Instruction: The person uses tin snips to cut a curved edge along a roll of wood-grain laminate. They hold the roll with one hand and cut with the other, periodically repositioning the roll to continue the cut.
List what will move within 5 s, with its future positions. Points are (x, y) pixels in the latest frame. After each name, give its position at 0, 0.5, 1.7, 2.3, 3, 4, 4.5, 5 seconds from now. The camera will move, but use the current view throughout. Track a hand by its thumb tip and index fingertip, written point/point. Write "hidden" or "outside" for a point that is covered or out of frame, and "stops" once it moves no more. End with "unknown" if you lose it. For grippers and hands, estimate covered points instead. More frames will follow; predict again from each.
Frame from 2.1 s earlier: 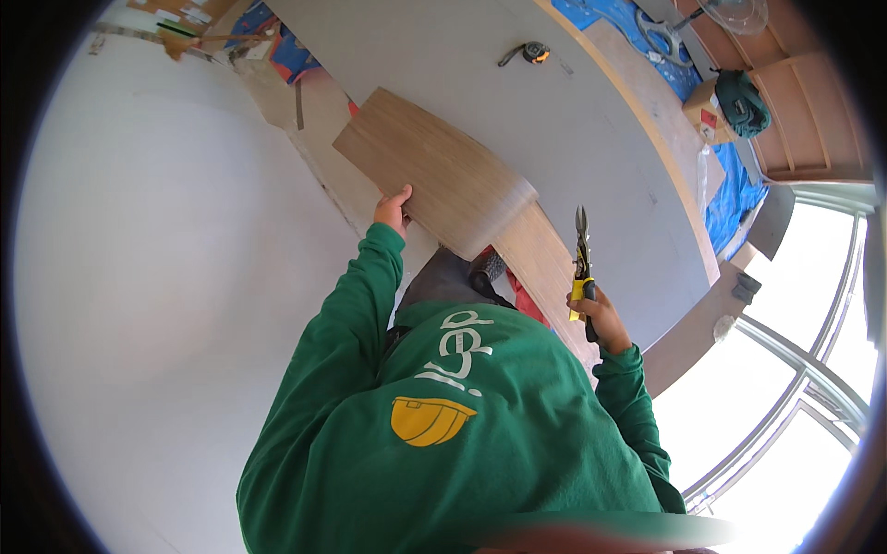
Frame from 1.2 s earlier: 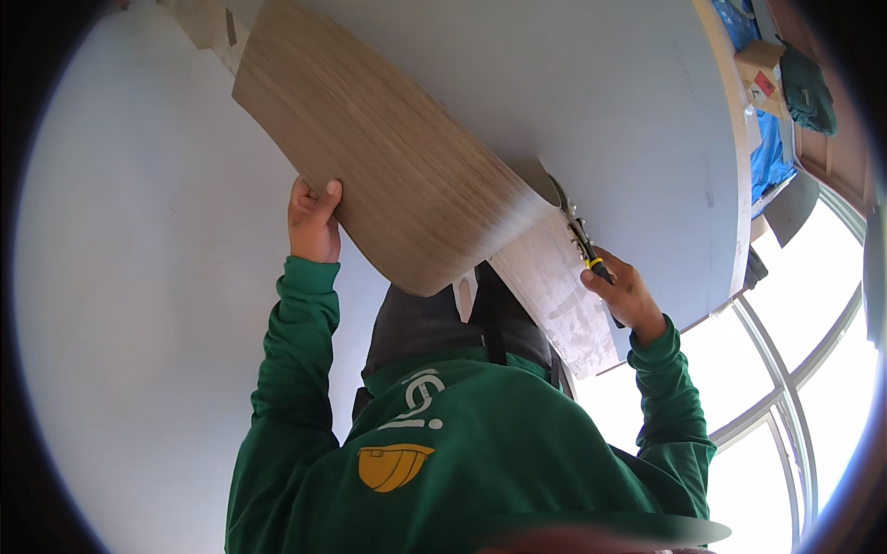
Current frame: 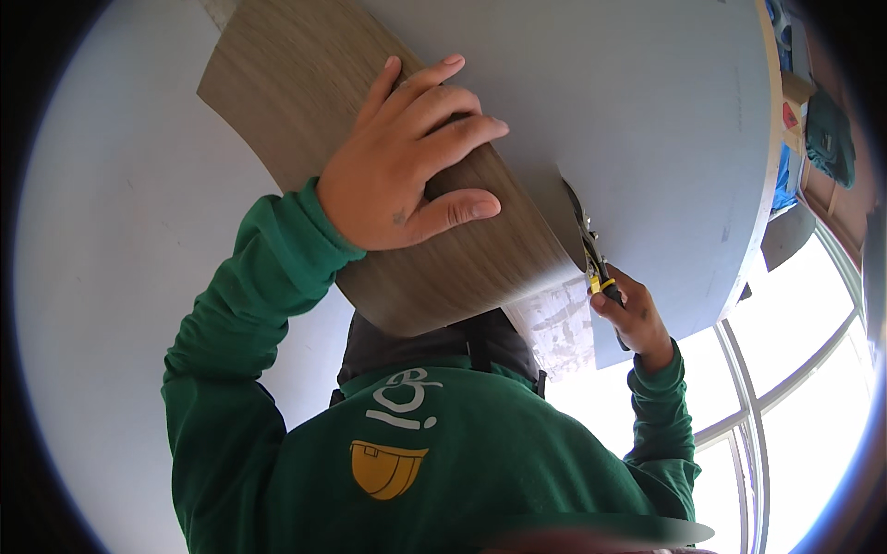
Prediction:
yellow and black tin snips: (592, 256) (598, 259) (608, 262) (613, 265) (614, 264) (617, 257) (614, 250) (616, 245)
wood-grain laminate sheet: (416, 208) (418, 225) hidden (436, 235) stops
left hand: (480, 195)/(490, 135) (454, 145)/(435, 118) unknown
right hand: (596, 295)/(597, 279) (598, 298)/(597, 287) (603, 311)/(603, 287) (603, 296)/(599, 280) (608, 292)/(606, 292) (605, 287)/(608, 279) (607, 275)/(604, 271) (621, 266)/(605, 270)

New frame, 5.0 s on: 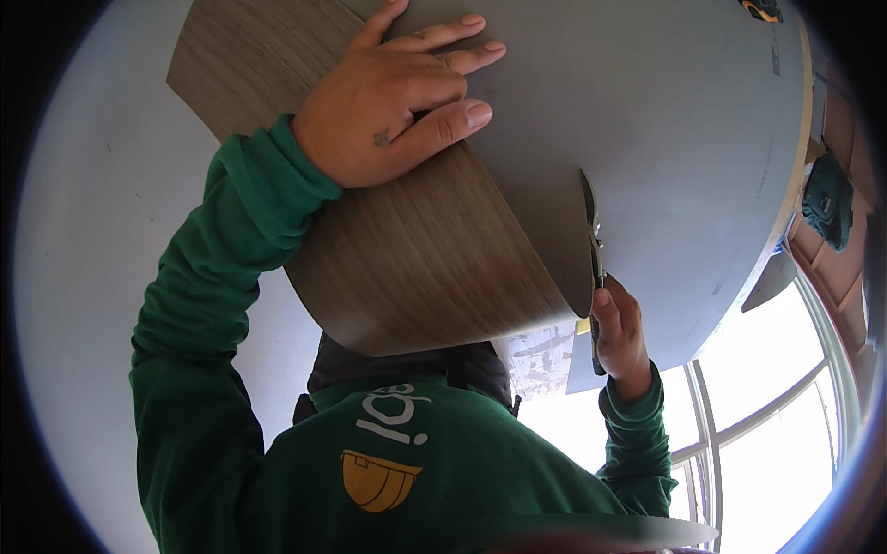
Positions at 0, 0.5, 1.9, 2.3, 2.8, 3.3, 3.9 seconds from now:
yellow and black tin snips: (597, 266) (596, 263) (597, 246) (609, 262) (621, 278) (632, 285) (644, 301)
wood-grain laminate sheet: (407, 229) (404, 220) (389, 214) (404, 246) (423, 279) (437, 300) hidden
left hand: (468, 110)/(419, 116) (467, 95)/(411, 95) (450, 74)/(401, 82) (467, 93)/(414, 99) (491, 129)/(437, 134) (511, 153)/(458, 152) unknown
right hand: (601, 288)/(582, 289) (603, 286)/(580, 295) (599, 267)/(583, 281) (609, 283)/(592, 293) (626, 303)/(606, 312) (640, 310)/(616, 318) (650, 325)/(625, 327)

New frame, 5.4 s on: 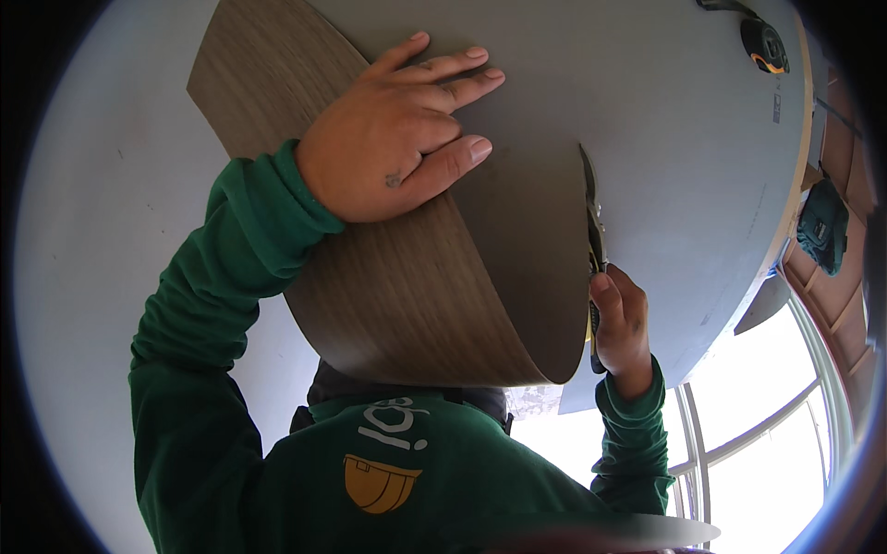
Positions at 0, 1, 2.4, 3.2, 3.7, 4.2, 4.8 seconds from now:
yellow and black tin snips: (597, 249) (607, 251) (611, 242) (610, 245) (611, 238) (612, 229) (610, 223)
wood-grain laminate sheet: (394, 266) (406, 289) (381, 216) (372, 218) (369, 217) stops
left hand: (466, 150)/(426, 155) (484, 174)/(445, 176) outside outside outside outside outside
right hand: (600, 274)/(585, 291) (614, 274)/(600, 296) (619, 268)/(600, 286) (618, 271)/(597, 289) (615, 267)/(596, 282) (616, 256)/(594, 270) (620, 248)/(603, 268)

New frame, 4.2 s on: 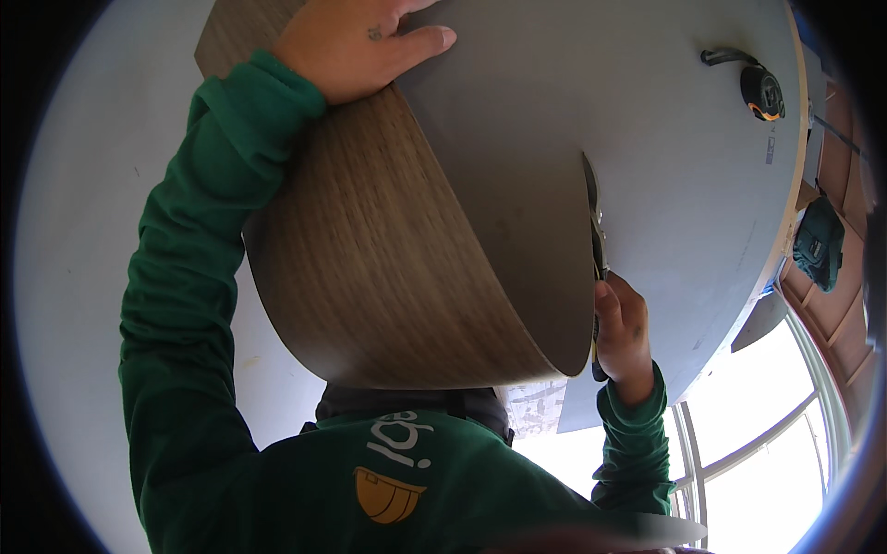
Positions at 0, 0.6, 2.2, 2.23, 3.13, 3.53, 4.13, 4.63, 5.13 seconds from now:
yellow and black tin snips: (600, 255) (599, 249) (597, 229) (597, 229) (600, 220) (599, 213) (598, 204) (597, 193) (597, 185)
wood-grain laminate sheet: (374, 242) (370, 241) (362, 239) (361, 239) (358, 237) (357, 239) (352, 236) stops
right hand: (602, 280)/(584, 293) (606, 273)/(591, 291) (606, 254)/(593, 281) (606, 253)/(593, 281) (605, 245)/(595, 271) (610, 235)/(598, 266) (607, 225)/(594, 256) (605, 217)/(592, 244) (607, 206)/(592, 239)

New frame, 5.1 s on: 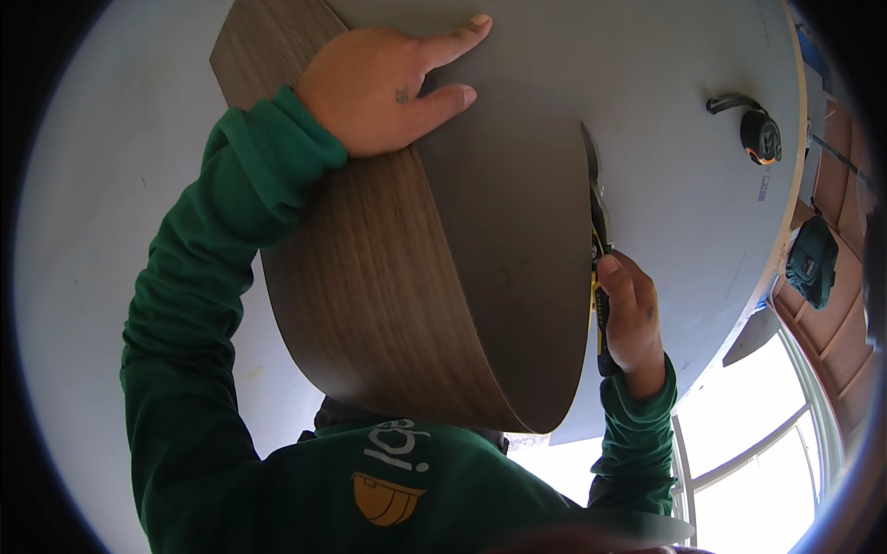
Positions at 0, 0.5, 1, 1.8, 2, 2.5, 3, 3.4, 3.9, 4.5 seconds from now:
yellow and black tin snips: (600, 233) (600, 224) (600, 217) (599, 210) (599, 210) (618, 320) (561, 467) (551, 498) (581, 452) (547, 420)
wood-grain laminate sheet: (366, 280) (361, 278) (360, 276) (359, 276) (361, 274) (347, 295) (365, 445) (366, 528) outside (331, 19)
left hand: (461, 92)/(483, 23) (461, 93)/(481, 26) (461, 92)/(483, 26) (455, 94)/(477, 26) (452, 92)/(475, 27) (435, 92)/(459, 28) (413, 189)/(426, 126) (457, 374)/(461, 259) (438, 526)/(475, 498) unknown
right hand: (608, 256)/(592, 281) (609, 245)/(591, 273) (610, 237)/(591, 269) (607, 229)/(589, 261) (608, 229)/(585, 257) (630, 354)/(596, 335) (547, 496)/(523, 459) (522, 550)/(514, 476) (544, 476)/(560, 434) (511, 441)/(503, 422)

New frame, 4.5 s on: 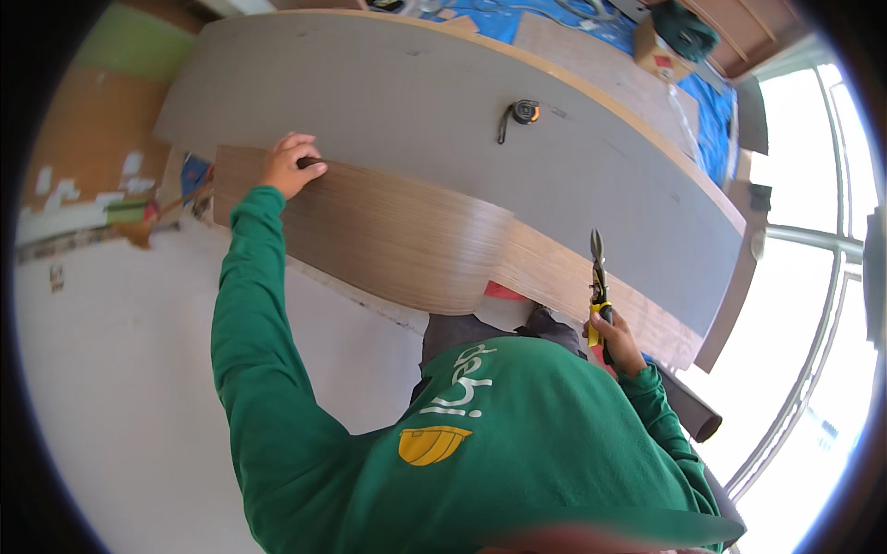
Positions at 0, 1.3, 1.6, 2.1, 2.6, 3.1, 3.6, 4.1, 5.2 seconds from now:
yellow and black tin snips: (599, 291) (522, 239) (524, 241) (521, 236) stops
wood-grain laminate sheet: (395, 238) (399, 202) (405, 203) (388, 210) (388, 210) (388, 210) (388, 210) (388, 210) (382, 228)
left hand: (321, 166)/(314, 160) (362, 177)/(348, 166) (391, 208)/(372, 184) (425, 305)/(433, 285) (368, 282)/(378, 299) (380, 292)/(383, 295) (385, 296)/(387, 294) (386, 299)/(389, 300) (409, 177)/(394, 153)
right hand: (592, 314)/(589, 317) (524, 279)/(530, 267) (527, 275)/(532, 260) (527, 275)/(532, 262) (524, 277)/(525, 256) (523, 279)/(524, 257) (522, 283)/(527, 258) (524, 280)/(525, 255) (517, 276)/(516, 254)

